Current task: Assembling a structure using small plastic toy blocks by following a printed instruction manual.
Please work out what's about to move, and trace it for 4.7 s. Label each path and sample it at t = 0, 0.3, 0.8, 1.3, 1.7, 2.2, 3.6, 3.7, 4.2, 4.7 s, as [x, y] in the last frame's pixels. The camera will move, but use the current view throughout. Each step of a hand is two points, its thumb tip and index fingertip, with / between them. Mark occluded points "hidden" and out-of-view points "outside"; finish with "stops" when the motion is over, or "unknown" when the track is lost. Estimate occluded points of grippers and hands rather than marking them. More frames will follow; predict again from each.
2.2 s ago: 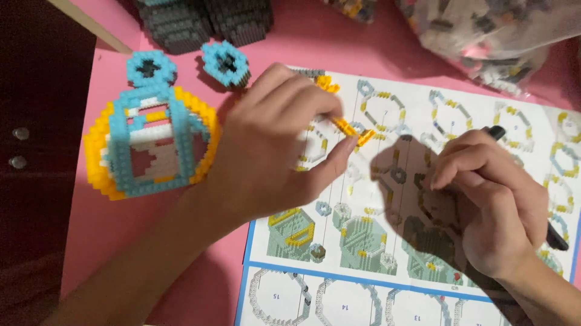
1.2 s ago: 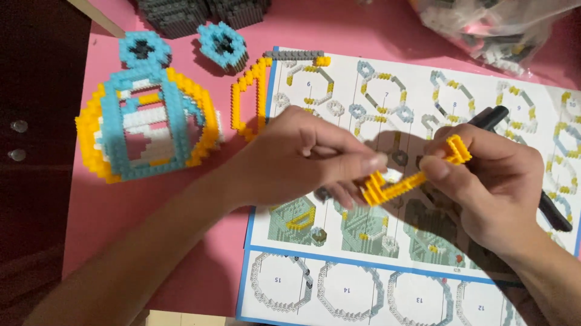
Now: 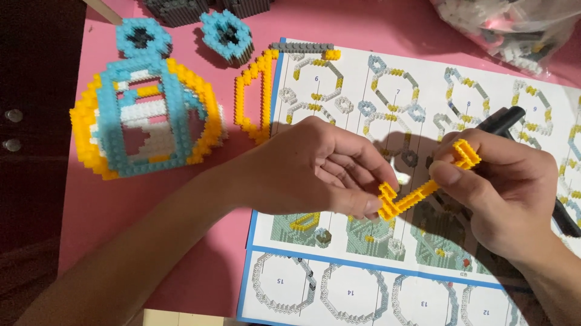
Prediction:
long yellow block assembly with bent ends: [425, 190] [425, 190] [426, 190] [423, 190] [424, 188] [423, 184] [398, 104] [399, 107] [411, 108] [402, 114]
small yellow block: hidden hidden hidden hidden hidden hidden [469, 166] [454, 160] [427, 150] [411, 157]
left hand: [377, 209]/[396, 189] [378, 201]/[396, 189] [379, 199]/[394, 191] [380, 189]/[394, 189] [379, 188]/[394, 189] [401, 175]/[398, 222] [382, 155]/[399, 146] [384, 156]/[396, 148] [388, 160]/[395, 155] [381, 160]/[385, 152]
right hand: [439, 165]/[440, 171] [439, 165]/[442, 174] [439, 164]/[444, 176] [439, 164]/[441, 177] [439, 164]/[442, 172] [443, 177]/[438, 166] [451, 172]/[435, 158] [460, 154]/[428, 143] [438, 156]/[433, 154] [430, 157]/[418, 165]

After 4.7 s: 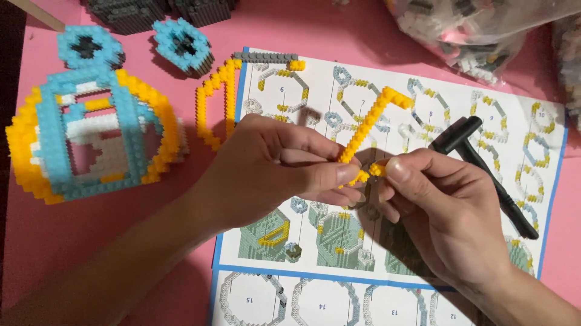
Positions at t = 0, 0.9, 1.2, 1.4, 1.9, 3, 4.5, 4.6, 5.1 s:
long yellow block assembly with bent ends: [365, 129] [368, 128] [369, 130] [372, 133] stops
small yellow block: [377, 169] [371, 172] [372, 173] [369, 176] stops
left hand: [345, 176]/[351, 166] [339, 165]/[353, 155] [339, 170]/[353, 160] [339, 171]/[352, 163] [337, 168]/[353, 161] [337, 178]/[349, 168] [342, 175]/[351, 169] stops
right hand: [394, 170]/[384, 178] [390, 172]/[381, 182] [389, 173]/[381, 184] [385, 176]/[378, 186] [384, 179]/[377, 193] [382, 178]/[376, 197] [385, 179]/[376, 191] stops

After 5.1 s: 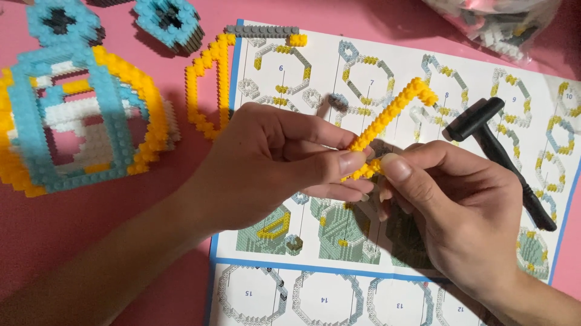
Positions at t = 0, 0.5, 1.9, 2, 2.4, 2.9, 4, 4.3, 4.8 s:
long yellow block assembly with bent ends: [385, 119] [383, 114] [376, 120] [374, 121] [388, 142] [380, 129] [383, 123] stops
small yellow block: [376, 165] [376, 164] [370, 161] [372, 159] [374, 177] [383, 167] stops
left hand: [351, 162]/[364, 151] [351, 160]/[366, 146] [364, 176]/[374, 149] [362, 179]/[371, 150] [365, 195]/[365, 180] [358, 181]/[367, 158] [353, 169]/[364, 152] stops
right hand: [393, 165]/[386, 177] [394, 163]/[389, 170] [387, 167]/[377, 158] [388, 169]/[376, 164] [392, 186]/[382, 179] [404, 175]/[390, 177] [393, 175]/[380, 192] [394, 176]/[382, 191] [395, 178]/[387, 192]

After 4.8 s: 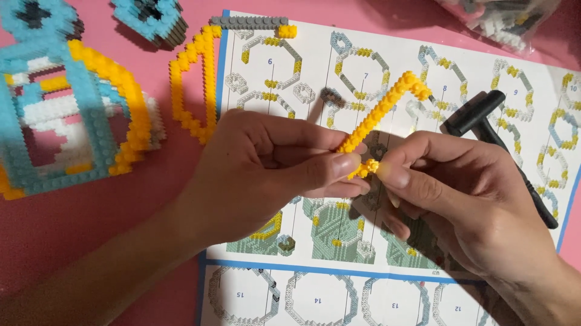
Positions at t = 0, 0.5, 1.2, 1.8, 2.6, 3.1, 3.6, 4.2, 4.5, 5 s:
right hand: [387, 174]/[380, 188] [388, 171]/[375, 191] [382, 172]/[375, 191] [380, 172]/[372, 180] [388, 166]/[382, 177] [391, 170]/[379, 181] [384, 170]/[375, 188] [384, 175]/[379, 194] stops

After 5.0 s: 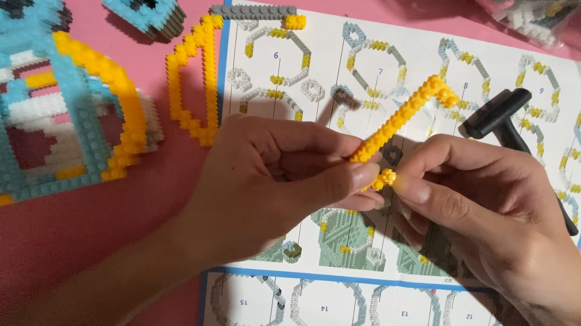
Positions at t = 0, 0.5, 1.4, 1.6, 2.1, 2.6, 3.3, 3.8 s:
long yellow block assembly with bent ends: [395, 122] [388, 119] [390, 118] [388, 121] [389, 116] [390, 133] [393, 156] [370, 165]
small yellow block: [388, 177] [385, 171] [380, 168] [381, 167] [377, 165] [398, 173] [402, 196] [396, 183]
black toy hammer: [517, 145] [517, 145] [517, 145] [517, 145] [517, 145] [517, 145] [522, 162] [526, 163]
left hand: [365, 172]/[367, 160] [364, 169]/[368, 153] [362, 172]/[369, 156] [364, 173]/[373, 156] [366, 174]/[374, 154] [376, 205]/[393, 109] [406, 214]/[388, 174] [384, 225]/[414, 97]
right hand: [402, 181]/[398, 205] [400, 180]/[392, 190] [395, 176]/[390, 183] [394, 177]/[389, 183] [393, 175]/[386, 183] [414, 179]/[408, 193] [542, 224]/outside outside

